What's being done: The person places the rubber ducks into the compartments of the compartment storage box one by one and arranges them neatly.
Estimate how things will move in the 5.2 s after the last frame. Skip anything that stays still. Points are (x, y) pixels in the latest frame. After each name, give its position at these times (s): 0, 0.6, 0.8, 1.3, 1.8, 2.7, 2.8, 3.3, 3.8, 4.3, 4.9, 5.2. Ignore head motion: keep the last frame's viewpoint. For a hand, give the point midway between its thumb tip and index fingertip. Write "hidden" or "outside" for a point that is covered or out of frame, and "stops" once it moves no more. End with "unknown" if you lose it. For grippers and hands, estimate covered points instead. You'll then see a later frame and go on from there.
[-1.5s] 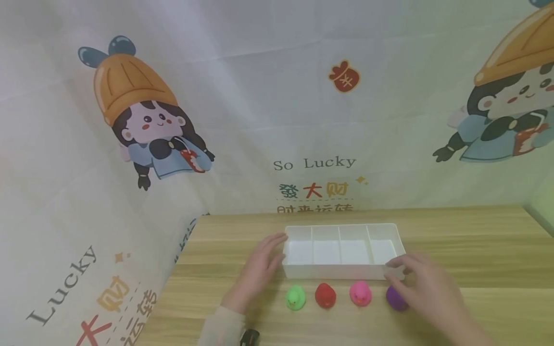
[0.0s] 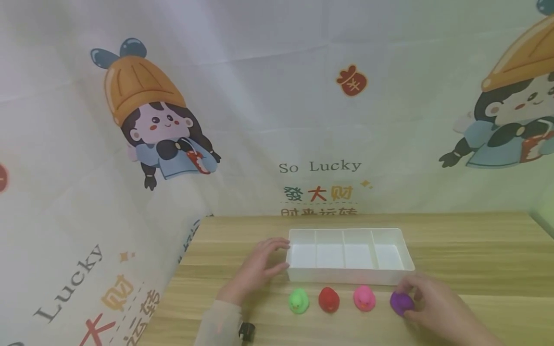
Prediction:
purple rubber duck: (402, 303) (401, 303) (399, 301) (391, 293) (380, 282) (349, 266) (346, 265) (334, 259) (323, 251) (315, 249) (306, 249) (304, 250)
right hand: (385, 295) (386, 295) (383, 293) (377, 289) (365, 279) (337, 262) (334, 261) (323, 256) (312, 248) (305, 245) (296, 245) (295, 245)

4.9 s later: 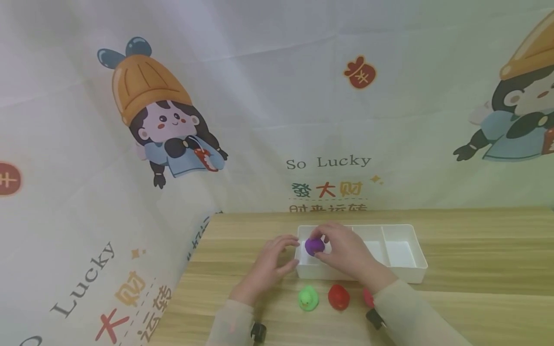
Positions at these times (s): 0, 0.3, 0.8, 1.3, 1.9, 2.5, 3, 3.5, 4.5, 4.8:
right hand: (304, 242) (303, 243) (301, 244) (301, 246) (301, 247) (302, 246) (301, 246) (302, 243) (317, 239) (323, 241)

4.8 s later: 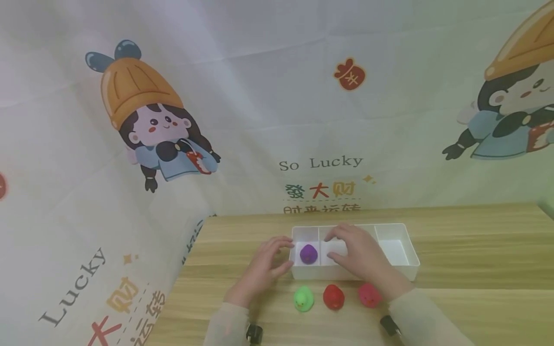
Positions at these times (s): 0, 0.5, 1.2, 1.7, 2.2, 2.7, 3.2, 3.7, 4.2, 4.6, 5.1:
right hand: (317, 242) (328, 246) (339, 250) (347, 254) (351, 259) (352, 265) (352, 274) (352, 284) stops

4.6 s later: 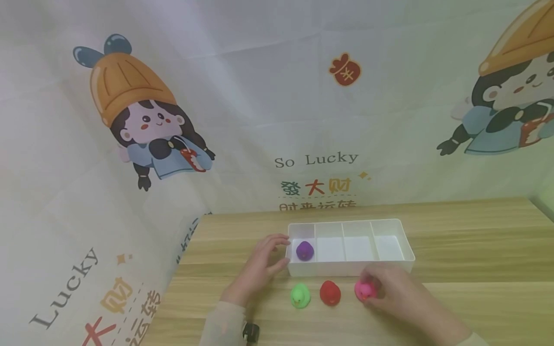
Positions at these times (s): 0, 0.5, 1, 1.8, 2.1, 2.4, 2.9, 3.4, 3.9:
pink rubber duck: (366, 290) (363, 287) (360, 283) (351, 277) (349, 273) (346, 268) (341, 259) (339, 251) (337, 248)
right hand: (351, 284) (349, 282) (345, 279) (338, 273) (336, 268) (335, 265) (330, 256) (329, 248) (327, 244)

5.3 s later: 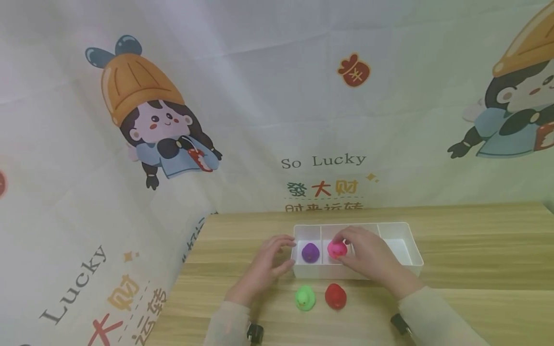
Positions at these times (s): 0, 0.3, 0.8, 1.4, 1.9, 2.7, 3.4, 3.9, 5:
right hand: (325, 245) (324, 245) (322, 245) (323, 247) (324, 248) (323, 248) (324, 246) (326, 251) (330, 263)

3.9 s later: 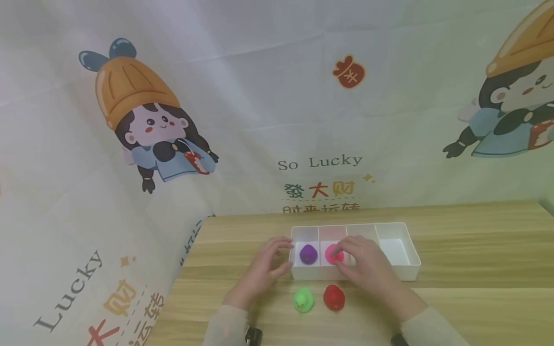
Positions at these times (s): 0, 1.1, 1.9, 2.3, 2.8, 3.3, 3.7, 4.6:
right hand: (323, 253) (328, 264) (327, 275) (325, 281) (322, 289) stops

